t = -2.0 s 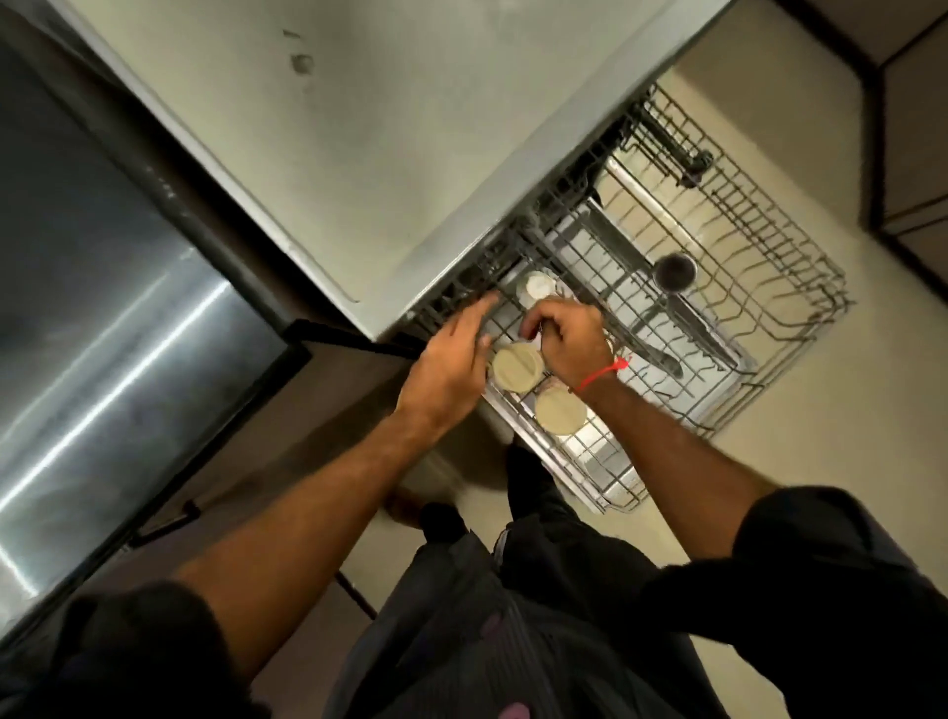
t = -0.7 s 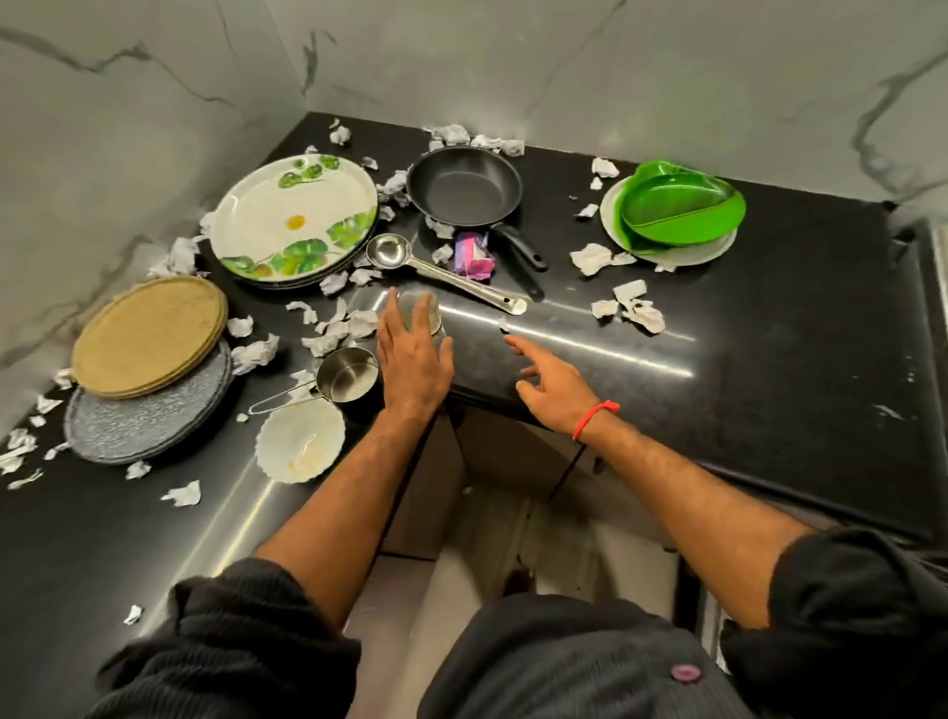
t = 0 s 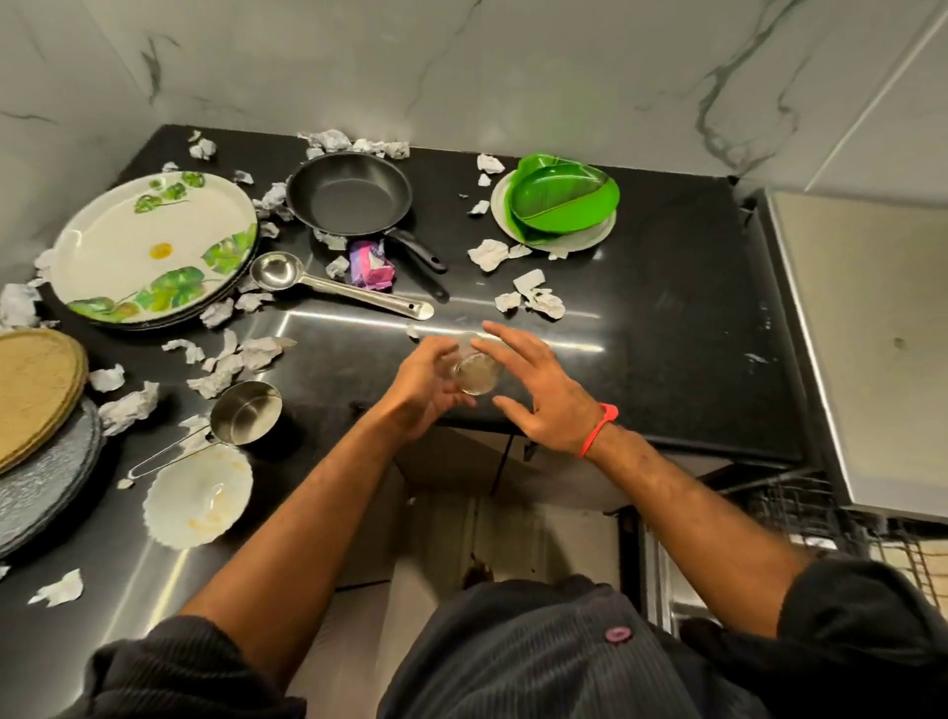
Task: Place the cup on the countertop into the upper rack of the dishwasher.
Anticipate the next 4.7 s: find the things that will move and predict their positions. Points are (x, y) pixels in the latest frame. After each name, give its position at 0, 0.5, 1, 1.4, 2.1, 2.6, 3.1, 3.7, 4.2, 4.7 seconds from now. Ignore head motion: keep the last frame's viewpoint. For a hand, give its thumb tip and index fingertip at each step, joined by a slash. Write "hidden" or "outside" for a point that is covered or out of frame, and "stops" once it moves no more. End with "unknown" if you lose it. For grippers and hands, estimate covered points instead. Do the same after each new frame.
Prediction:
small clear drinking glass: (474, 372) (742, 465) (932, 607) (883, 548) (836, 536) stops
steel cup with wire handle: (246, 414) (246, 414) (246, 414) (246, 414) (246, 414) (246, 414) (246, 414) (246, 414) (262, 398) (459, 303)
left hand: (467, 346)/(484, 359) (727, 433)/(735, 481) outside/(928, 606) (897, 556)/(875, 532) (852, 549)/(835, 522) (865, 569)/(858, 531) (689, 480)/(696, 447) (357, 449)/(335, 421) (283, 444)/(271, 430) (435, 321)/(455, 319)
right hand: (501, 405)/(484, 342) (720, 490)/(757, 438) (932, 622)/outside (885, 569)/(912, 555) (857, 569)/(867, 540) (908, 599)/(885, 575) (752, 484)/(729, 464) (421, 426)/(396, 398) (382, 438)/(353, 411) (492, 395)/(498, 352)

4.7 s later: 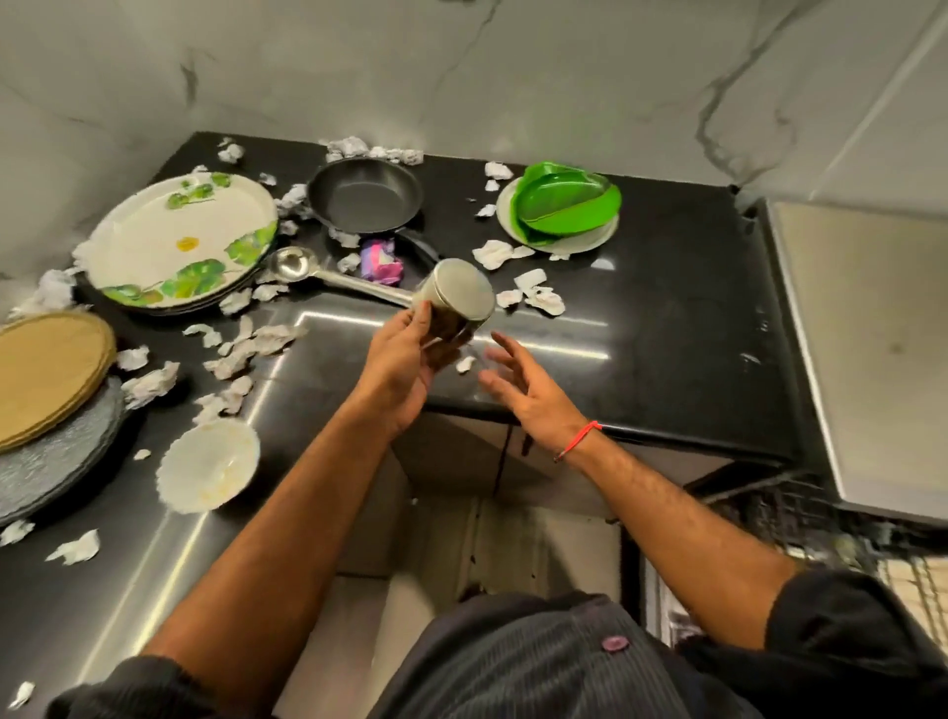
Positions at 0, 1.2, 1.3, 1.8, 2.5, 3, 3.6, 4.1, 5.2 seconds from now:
steel cup with wire handle: (455, 295) outside outside outside outside stops
small white scalloped bowl: (207, 465) (207, 465) (207, 465) (207, 465) (207, 465) (207, 465) (207, 465) (215, 459) outside
left hand: (428, 307)/(448, 306) outside outside outside outside (730, 438)/(743, 417) (296, 481)/(264, 453) (235, 492)/(234, 487) outside
right hand: (481, 377)/(489, 339) outside outside outside outside (792, 442)/(770, 455) (381, 429)/(363, 416) (355, 444)/(337, 436) outside

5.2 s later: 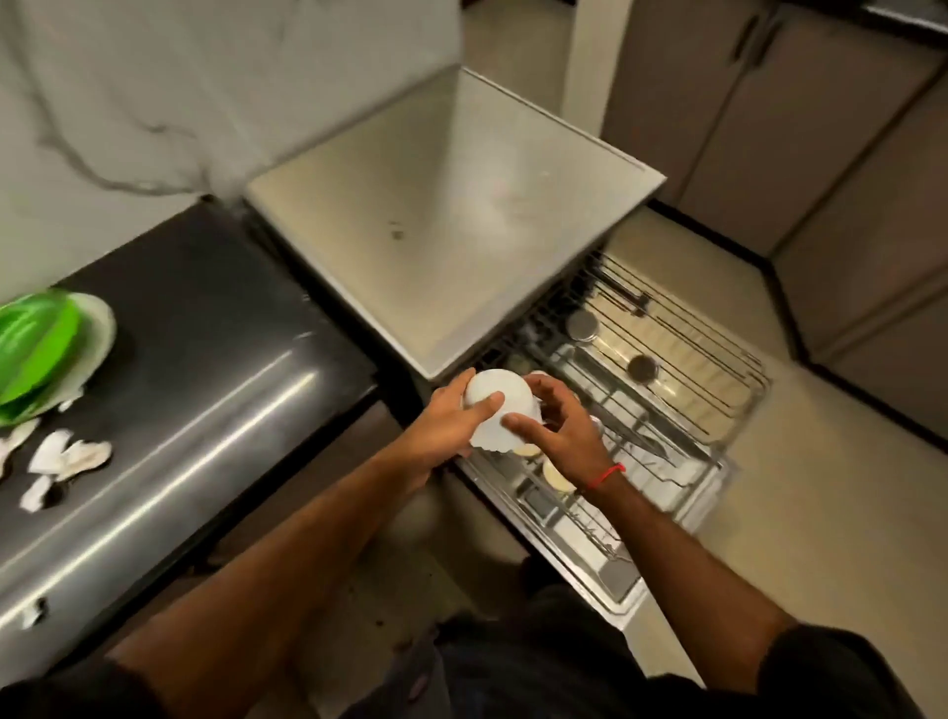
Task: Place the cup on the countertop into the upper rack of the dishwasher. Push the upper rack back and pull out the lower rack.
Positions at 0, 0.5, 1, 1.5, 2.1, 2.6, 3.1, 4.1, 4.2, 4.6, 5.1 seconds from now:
small white scalloped bowl: (499, 408) (657, 392) (686, 382) (678, 390) stops
left hand: (501, 388)/(479, 367) (665, 388)/(646, 370) (675, 394)/(671, 364) (658, 397)/(664, 372) (537, 382)/(543, 350) (242, 497)/(217, 454) (84, 652)/outside (536, 585)/(491, 546) (574, 583)/(530, 543) (679, 555)/(628, 515) (712, 533)/(626, 529)
right hand: (505, 418)/(519, 382) (664, 404)/(678, 383) (688, 402)/(704, 382) (690, 407)/(708, 383) (569, 374)/(559, 353) (284, 441)/(255, 427) (94, 588)/(23, 559) (571, 500)/(542, 489) (613, 500)/(586, 487) (721, 474)/(702, 431) (756, 478)/(755, 398)

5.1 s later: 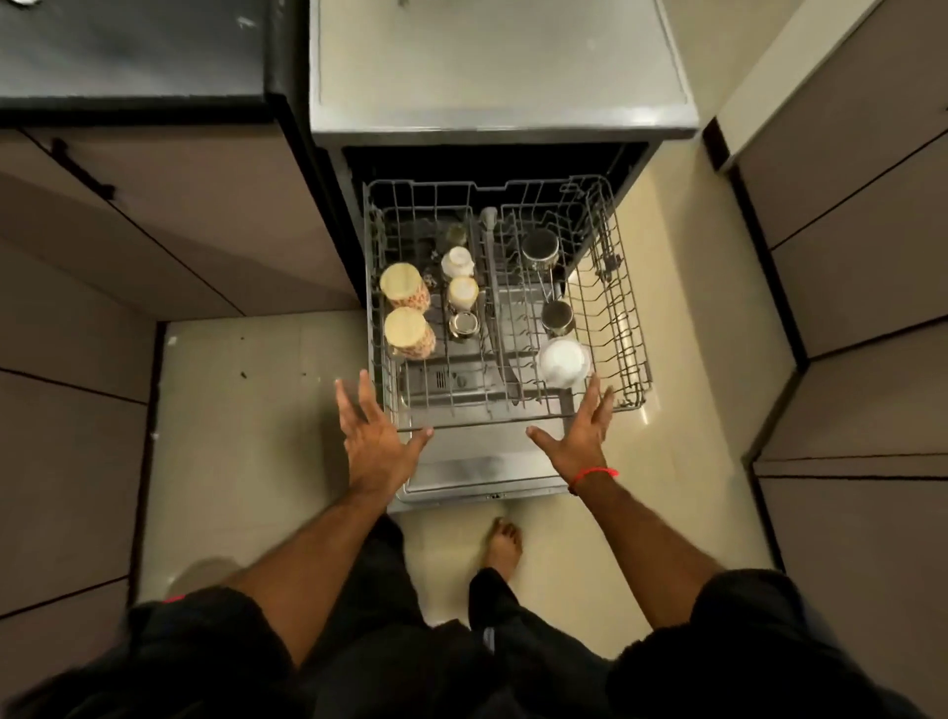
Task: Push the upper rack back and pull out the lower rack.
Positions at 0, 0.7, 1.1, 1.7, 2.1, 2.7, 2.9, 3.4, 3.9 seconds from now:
upper dishwasher wire rack: (501, 297) (497, 295) (493, 241) (485, 184) (485, 168) (483, 148) (486, 171) stops
left hand: (441, 434)/(372, 372) (434, 410)/(425, 388) (426, 329)/(368, 287) (422, 238)/(366, 195) (425, 218)/(369, 176) (417, 196)/(362, 163) (422, 235)/(381, 211) (424, 254)/(422, 270) (427, 283)/(430, 292)
right hand: (523, 433)/(588, 378) (528, 403)/(539, 381) (524, 337)/(540, 305) (526, 272)/(523, 222) (533, 247)/(520, 198) (518, 233)/(512, 180) (518, 238)/(524, 197) (508, 253)/(507, 268) (509, 277)/(500, 284)

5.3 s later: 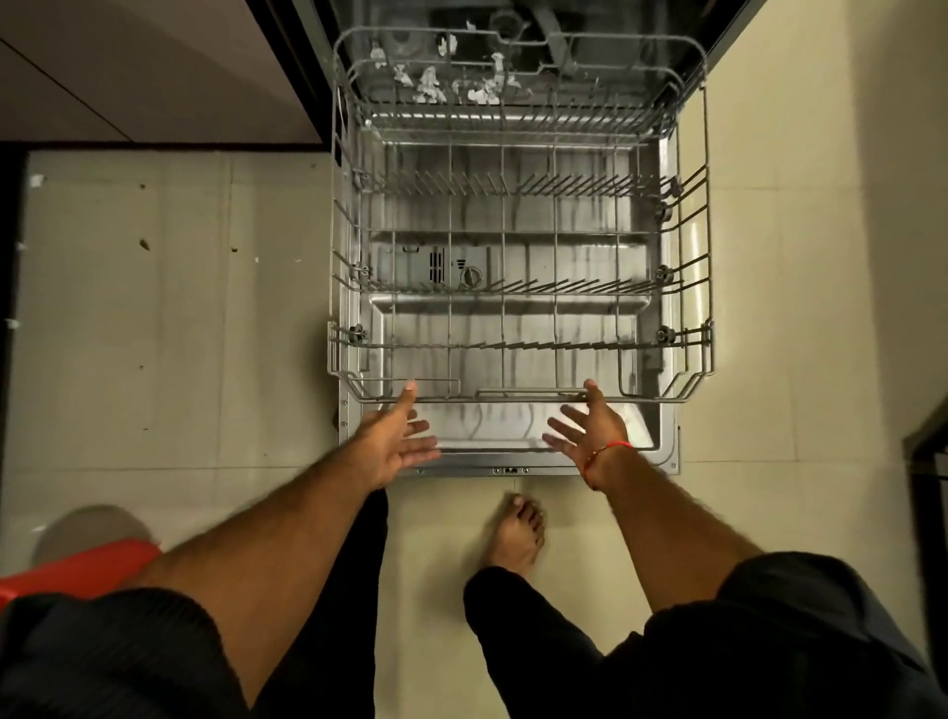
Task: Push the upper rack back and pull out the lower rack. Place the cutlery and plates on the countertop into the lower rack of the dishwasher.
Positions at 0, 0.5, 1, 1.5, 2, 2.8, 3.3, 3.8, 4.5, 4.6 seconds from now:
lower dishwasher wire rack: (518, 230) (498, 191) stops
left hand: (417, 389)/(424, 416) (351, 350)/(357, 368) unknown
right hand: (579, 387)/(566, 396) (587, 307)/(568, 320) unknown

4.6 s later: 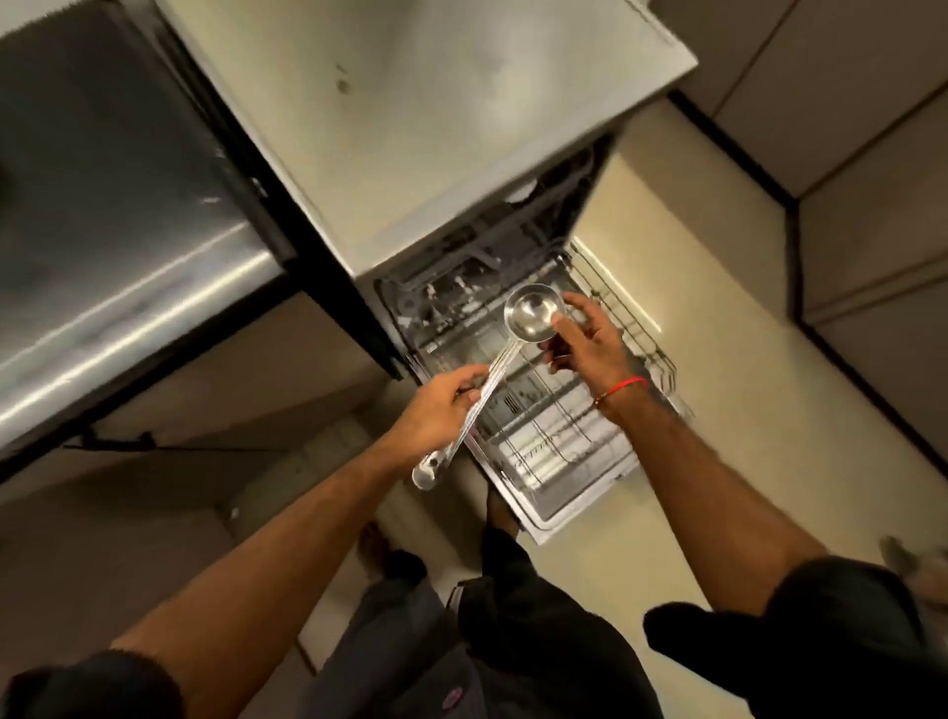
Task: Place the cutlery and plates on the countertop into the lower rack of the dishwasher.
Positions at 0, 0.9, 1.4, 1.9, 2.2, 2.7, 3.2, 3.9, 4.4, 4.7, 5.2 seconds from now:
steel ladle: (490, 378) (523, 380) (524, 384) (513, 390) stops
black frying pan: outside outside outside outside outside outside outside outside outside outside (310, 218)
left hand: (474, 394)/(489, 372) (502, 399)/(509, 381) (496, 403)/(505, 382) (459, 408)/(465, 382) (348, 409)/(345, 378) outside outside outside outside outside (233, 394)/(255, 339)
right hand: (556, 320)/(556, 303) (564, 366)/(565, 354) (562, 376)/(556, 356) (513, 377)/(503, 360) (385, 364)/(366, 354) (45, 369)/(3, 355) outside outside outside outside (402, 277)/(412, 176)

